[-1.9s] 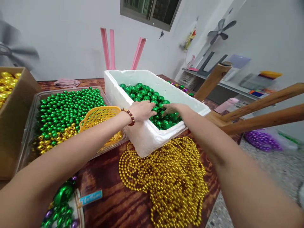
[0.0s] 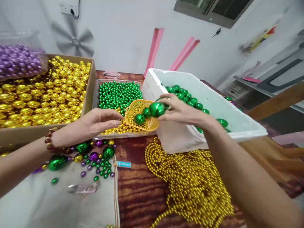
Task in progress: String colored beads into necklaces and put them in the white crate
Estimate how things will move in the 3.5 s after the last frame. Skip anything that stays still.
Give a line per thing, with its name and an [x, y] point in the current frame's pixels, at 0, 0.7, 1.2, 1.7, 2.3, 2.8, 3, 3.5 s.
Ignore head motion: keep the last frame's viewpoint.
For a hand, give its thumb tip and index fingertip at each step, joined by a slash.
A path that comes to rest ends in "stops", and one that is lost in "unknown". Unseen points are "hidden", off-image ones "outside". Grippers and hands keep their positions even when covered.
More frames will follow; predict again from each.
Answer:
large green oval bead: [157, 110] [65, 222] outside outside outside [30, 196] [35, 190] [31, 195]
long beading needle: hidden hidden [82, 226] [87, 217] [95, 208] outside outside [77, 226]
left hand: [120, 128]/[123, 122] outside/[38, 212] outside outside outside/[15, 220] [39, 201]/[33, 185] [43, 193]/[39, 178] [42, 197]/[29, 177]
right hand: [160, 117]/[157, 104] outside/[69, 208] outside outside/[103, 224] outside/[107, 222] outside outside outside

